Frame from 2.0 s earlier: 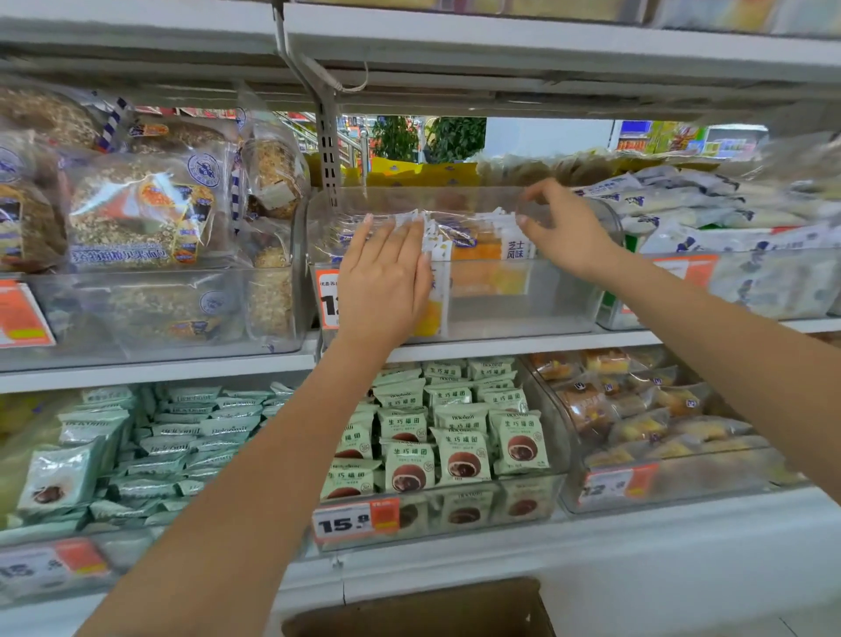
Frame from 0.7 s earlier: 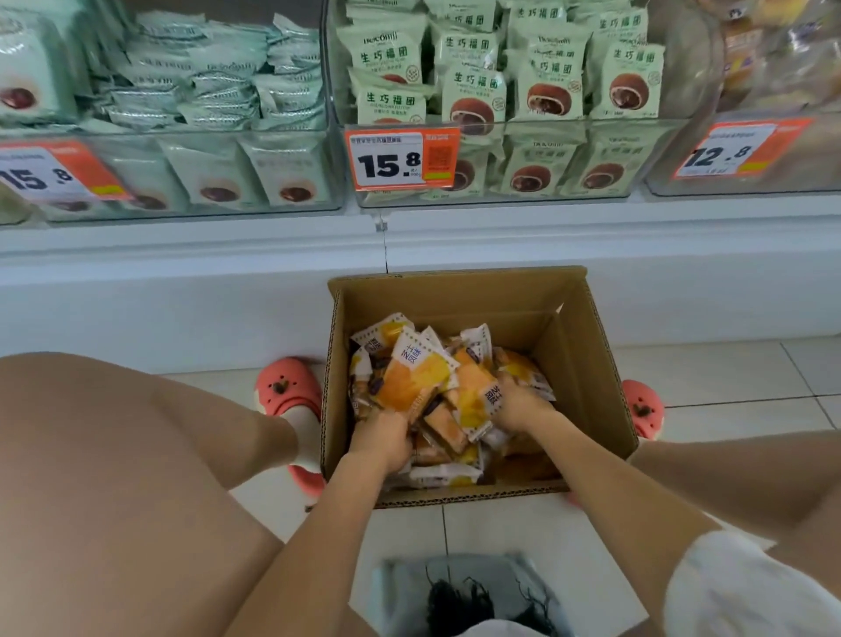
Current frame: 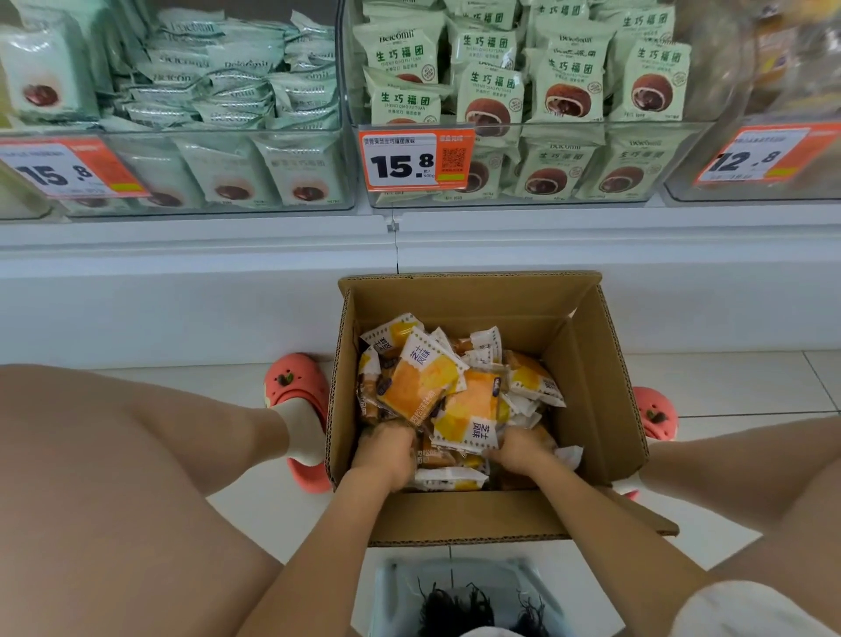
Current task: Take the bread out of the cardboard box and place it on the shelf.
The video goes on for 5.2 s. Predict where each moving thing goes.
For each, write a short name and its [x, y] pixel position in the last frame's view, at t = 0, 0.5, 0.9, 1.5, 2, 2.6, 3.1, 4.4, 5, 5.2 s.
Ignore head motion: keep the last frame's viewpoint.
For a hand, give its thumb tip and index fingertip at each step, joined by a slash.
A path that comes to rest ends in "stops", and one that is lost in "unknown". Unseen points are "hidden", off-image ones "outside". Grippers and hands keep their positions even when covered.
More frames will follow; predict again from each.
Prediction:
orange toast bread packet: [469, 410] [468, 415] [473, 369] [557, 195] hidden outside outside outside outside outside
left hand: [410, 441]/[409, 444] [439, 397]/[430, 413] [475, 363]/[476, 350] [547, 146]/[537, 154] outside outside outside outside outside outside
right hand: [482, 447]/[493, 450] [499, 397]/[508, 407] [509, 400]/[532, 398] [577, 173]/[573, 162] unknown

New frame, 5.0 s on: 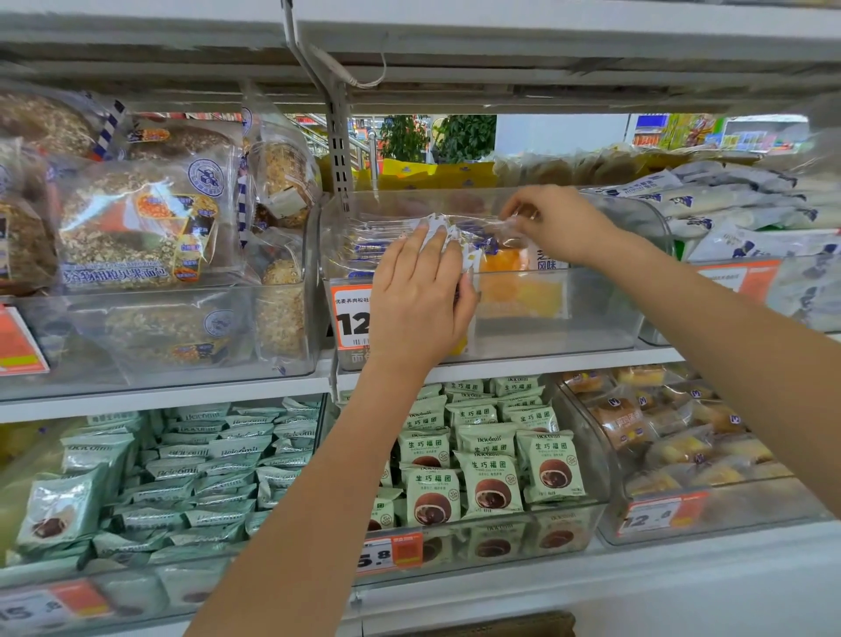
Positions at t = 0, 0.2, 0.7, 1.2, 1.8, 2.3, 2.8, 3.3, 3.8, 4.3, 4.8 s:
orange toast bread packet: outside outside outside outside outside outside outside outside outside [582, 341] [556, 258]
left hand: [459, 263]/[446, 246] [457, 292]/[457, 247] outside/[462, 630] outside outside outside outside outside outside [402, 365]/[393, 337] [439, 268]/[412, 239]
right hand: [508, 217]/[502, 218] [564, 209]/[536, 211] [532, 636]/[515, 631] outside outside outside outside outside outside [590, 347]/[599, 332] [539, 258]/[536, 227]

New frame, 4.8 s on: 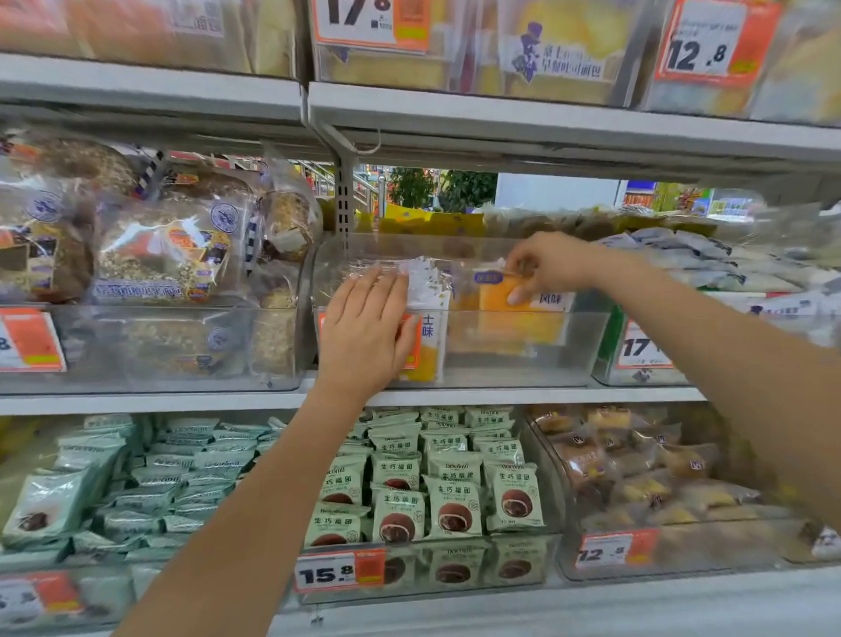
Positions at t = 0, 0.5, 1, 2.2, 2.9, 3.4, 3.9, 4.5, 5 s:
orange toast bread packet: [519, 302] [496, 321] [493, 342] stops
orange toast bread packet: hidden hidden hidden hidden outside outside outside outside [440, 598]
left hand: [414, 304]/[395, 278] [408, 303]/[394, 286] [381, 497]/[387, 460] outside outside outside outside outside [386, 530]/[384, 517]
right hand: [505, 301]/[505, 275] [480, 316]/[484, 289] [509, 458]/[510, 452] outside outside outside outside outside [501, 571]/[491, 556]

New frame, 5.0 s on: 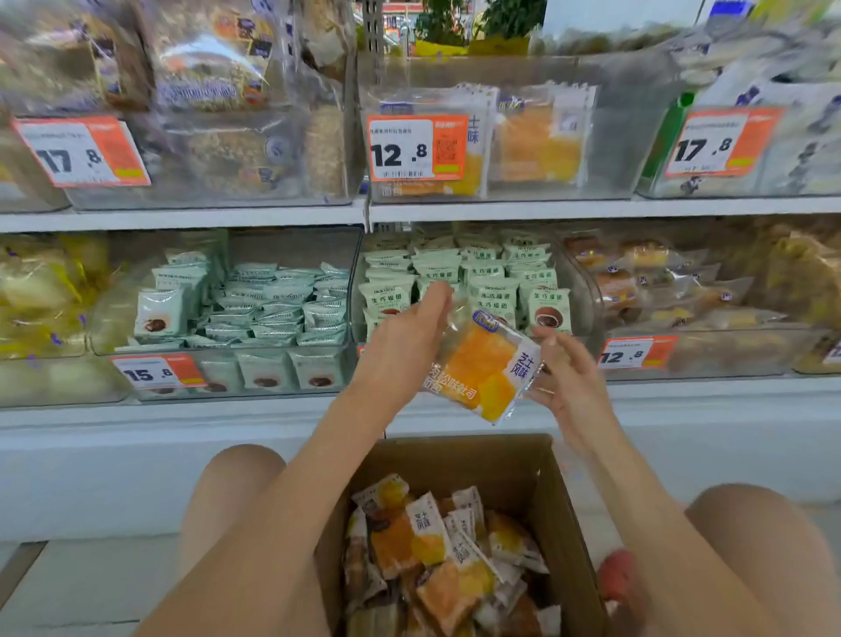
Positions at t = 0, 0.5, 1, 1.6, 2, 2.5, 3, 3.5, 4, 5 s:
orange toast bread packet: [482, 365] [537, 121] [557, 109] [542, 135] stops
orange toast bread packet: hidden hidden hidden hidden hidden hidden hidden hidden [439, 529] [430, 495]
left hand: [439, 305]/[436, 299] [448, 80]/[444, 90] [453, 107]/[437, 89] [450, 108]/[435, 92] [451, 110]/[438, 95] [433, 364]/[446, 348] [374, 517]/[381, 516] [366, 580]/[374, 581] [393, 496]/[411, 522] [393, 453]/[404, 463]
right hand: [535, 341]/[526, 335] [543, 128]/[559, 91] [543, 117]/[546, 85] [517, 142]/[533, 107] [523, 116]/[538, 88] [485, 354]/[486, 351] outside/[413, 608] [426, 622]/[409, 603] [469, 496]/[462, 501] [482, 450]/[482, 452]

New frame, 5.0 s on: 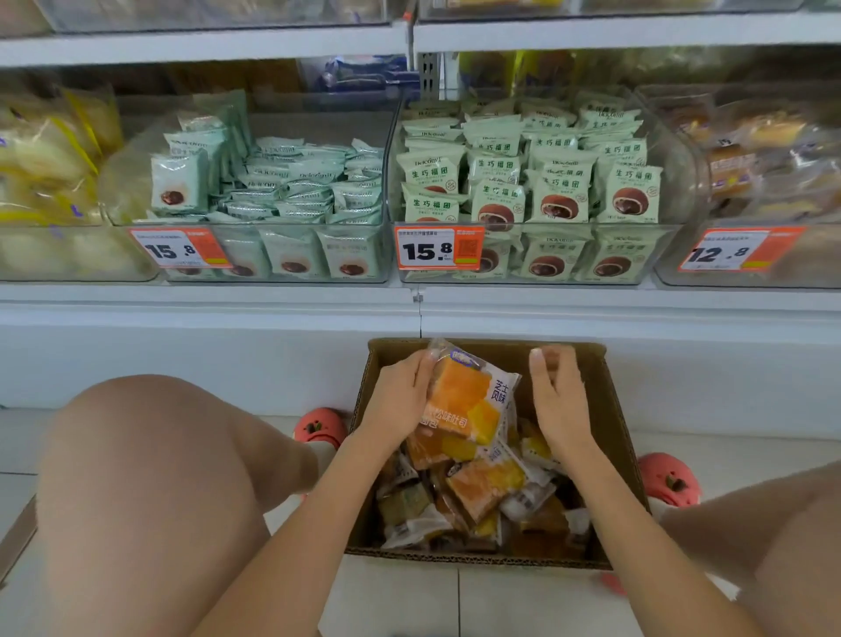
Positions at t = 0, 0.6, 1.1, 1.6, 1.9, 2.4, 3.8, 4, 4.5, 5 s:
orange toast bread packet: [467, 395] [586, 56] outside outside outside stops
orange toast bread packet: [486, 479] hidden hidden hidden hidden hidden [502, 448] [524, 410] [570, 282] outside
left hand: [431, 349]/[442, 361] [472, 17]/[466, 51] outside outside outside [548, 50]/outside [446, 416]/[441, 419] [504, 407]/[505, 407] [543, 265]/[534, 258] outside
right hand: [530, 352]/[529, 355] [605, 59]/[633, 26] outside outside outside outside [529, 410]/[525, 422] [575, 403]/[560, 409] [587, 275]/[579, 253] outside

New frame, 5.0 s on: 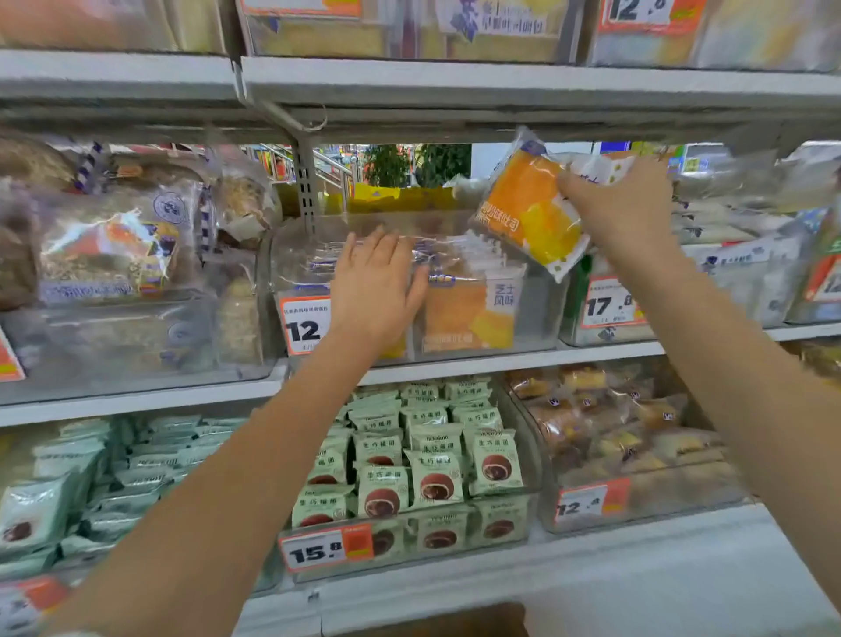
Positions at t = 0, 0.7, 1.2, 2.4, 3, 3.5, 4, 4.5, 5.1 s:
orange toast bread packet: [539, 206] [468, 239] [465, 242] hidden hidden hidden hidden hidden hidden
left hand: [420, 263]/[402, 245] [407, 263]/[396, 265] [407, 264]/[397, 272] outside outside outside outside outside outside
right hand: [560, 171]/[584, 189] [470, 216]/[481, 229] [487, 237]/[488, 250] outside outside outside outside outside outside

